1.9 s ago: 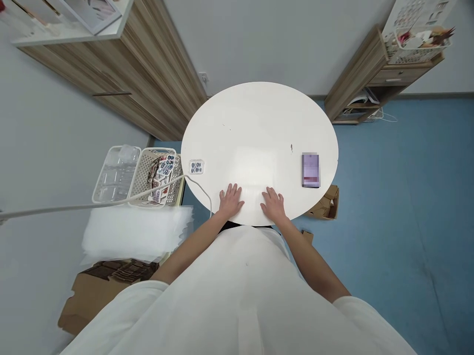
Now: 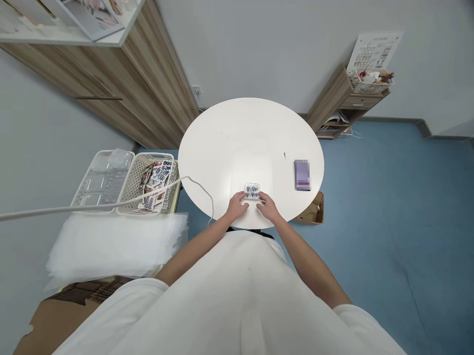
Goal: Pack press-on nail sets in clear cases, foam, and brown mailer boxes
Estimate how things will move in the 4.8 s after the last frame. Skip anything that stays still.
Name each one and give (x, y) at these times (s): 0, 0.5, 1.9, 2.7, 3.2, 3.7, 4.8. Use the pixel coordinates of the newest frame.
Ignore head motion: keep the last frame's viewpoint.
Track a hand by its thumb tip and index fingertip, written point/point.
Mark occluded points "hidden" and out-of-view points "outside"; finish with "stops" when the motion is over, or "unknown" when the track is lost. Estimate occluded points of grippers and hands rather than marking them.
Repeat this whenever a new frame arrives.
white foam sheet: (252, 191) (252, 191) (248, 182) (252, 181) (251, 187) (245, 191) (248, 188)
clear case of press-on nails: (252, 191) (253, 194) (253, 195) (251, 197) (250, 203) hidden hidden
left hand: (246, 204)/(248, 193) (247, 208)/(248, 198) (236, 196)/(236, 198) (243, 203)/(247, 200) (246, 211)/(249, 203) (245, 214)/(244, 207) (240, 192)/(241, 192)
right hand: (259, 205)/(257, 192) (259, 209)/(258, 196) (263, 200)/(262, 205) (254, 209)/(253, 204) (251, 211)/(253, 206) (247, 215)/(249, 210) (256, 197)/(254, 193)

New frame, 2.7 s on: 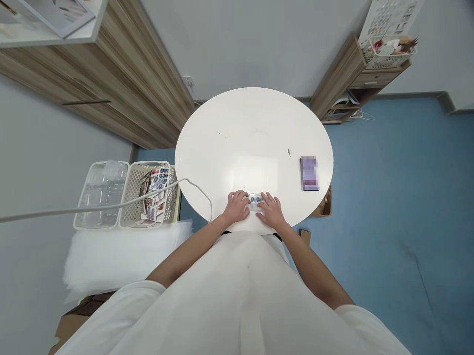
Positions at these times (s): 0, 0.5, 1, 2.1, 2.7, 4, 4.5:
white foam sheet: (256, 184) (254, 191) (248, 197) (251, 192) (253, 193) (245, 199) (247, 197)
left hand: (247, 209)/(251, 205) (251, 217)/(253, 208) (249, 221)/(249, 213) (243, 198)/(244, 196) (243, 199)/(244, 191) (250, 220)/(255, 205) (241, 216)/(238, 202)
right hand: (258, 214)/(258, 209) (256, 217)/(257, 211) (252, 221)/(254, 216) (260, 201)/(258, 197) (268, 199)/(273, 190) (257, 211)/(255, 202) (254, 212)/(256, 198)

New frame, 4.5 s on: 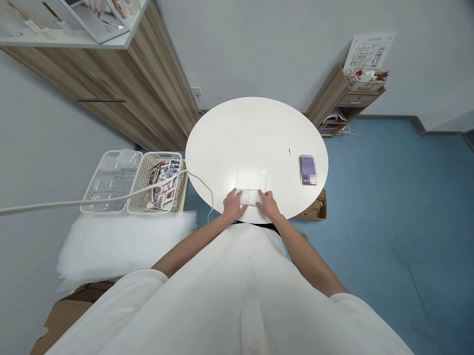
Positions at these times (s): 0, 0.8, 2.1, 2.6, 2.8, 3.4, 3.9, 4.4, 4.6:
white foam sheet: (251, 189) (250, 189) (256, 189) (255, 200) (255, 199) (257, 193) stops
left hand: (246, 206)/(242, 193) (243, 199)/(240, 201) (253, 205)/(255, 194) (256, 208)/(255, 198) (253, 204)/(252, 198) (249, 198)/(248, 192) (250, 201)/(247, 195) stops
right hand: (258, 203)/(259, 191) (253, 204)/(255, 191) (258, 204)/(260, 189) (258, 217)/(254, 202) (260, 210)/(257, 206) (260, 193)/(263, 189) (262, 205)/(261, 197) stops

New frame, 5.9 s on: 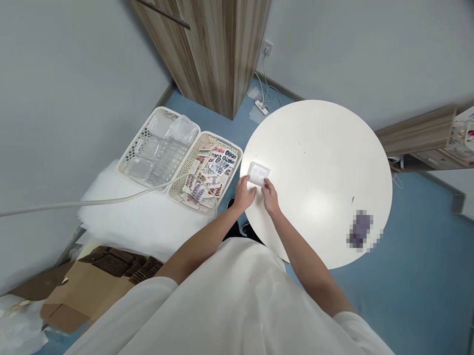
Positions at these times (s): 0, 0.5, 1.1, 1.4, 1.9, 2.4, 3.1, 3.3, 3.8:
brown cardboard mailer box: (85, 294) (85, 294) (85, 294) (85, 294) (85, 294) (119, 293) (120, 291) (104, 301) (108, 301)
left hand: (254, 188)/(251, 176) (255, 194)/(249, 180) (247, 233)/(244, 225) (224, 247)/(220, 239) (169, 293)/(164, 286) (162, 299)/(159, 293) (136, 314)/(143, 304) (122, 335)/(128, 323) (137, 335)/(146, 324)
right hand: (263, 188)/(265, 178) (262, 194)/(266, 182) (262, 230)/(259, 217) (245, 239)/(241, 230) (186, 277)/(182, 268) (163, 299)/(150, 292) (177, 299)/(165, 296) (160, 313)/(151, 296) unknown

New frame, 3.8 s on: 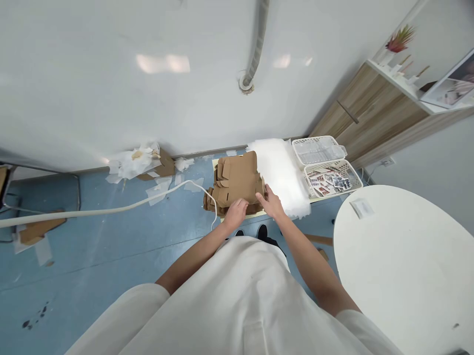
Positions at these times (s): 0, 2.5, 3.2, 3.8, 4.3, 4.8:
brown cardboard mailer box: (241, 181) (384, 283) (396, 278) (391, 275) (381, 268) (382, 266)
left hand: (247, 206)/(249, 208) (358, 250)/(361, 250) (365, 257)/(371, 251) (357, 269)/(359, 273) (362, 265)/(370, 269) (363, 268)/(392, 261)

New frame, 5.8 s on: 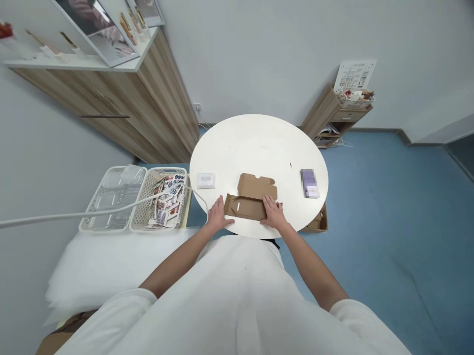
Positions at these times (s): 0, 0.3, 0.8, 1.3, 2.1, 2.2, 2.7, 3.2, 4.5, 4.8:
brown cardboard mailer box: (253, 198) (254, 198) (254, 198) (253, 200) (253, 201) (252, 201) (255, 199) (258, 202) (268, 188) (268, 181)
left hand: (234, 220)/(225, 197) (232, 212)/(230, 202) (240, 210)/(237, 202) (236, 210)/(235, 207) (241, 227)/(239, 195) (241, 227)/(240, 195) (243, 226)/(243, 197) (249, 230)/(247, 200) unknown
right hand: (261, 222)/(262, 198) (260, 222)/(262, 198) (259, 222)/(260, 198) (257, 228)/(258, 200) (258, 229)/(257, 200) (258, 229)/(257, 200) (282, 214)/(286, 208) (270, 217)/(272, 212) (281, 204)/(281, 200) (279, 204)/(281, 193)

